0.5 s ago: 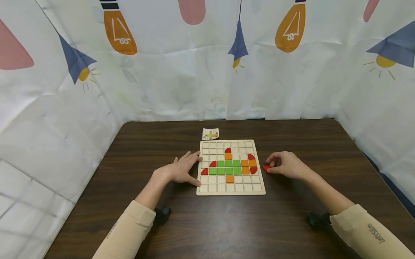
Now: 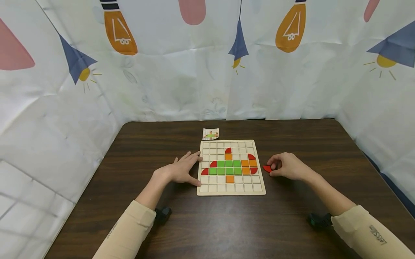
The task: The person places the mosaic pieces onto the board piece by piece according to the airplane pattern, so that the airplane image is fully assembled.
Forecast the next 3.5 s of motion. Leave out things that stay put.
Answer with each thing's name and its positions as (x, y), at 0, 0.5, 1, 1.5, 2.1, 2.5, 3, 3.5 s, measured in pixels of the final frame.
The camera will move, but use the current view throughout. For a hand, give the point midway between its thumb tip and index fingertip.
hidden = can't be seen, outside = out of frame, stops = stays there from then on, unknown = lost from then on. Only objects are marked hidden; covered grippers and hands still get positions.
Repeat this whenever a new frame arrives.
red quarter-circle mosaic tile: (268, 168) (267, 168) (266, 167) (261, 168) (254, 173) (248, 176) (238, 183) hidden
right hand: (264, 172) (264, 171) (263, 171) (258, 171) (250, 176) (244, 180) (234, 188) unknown

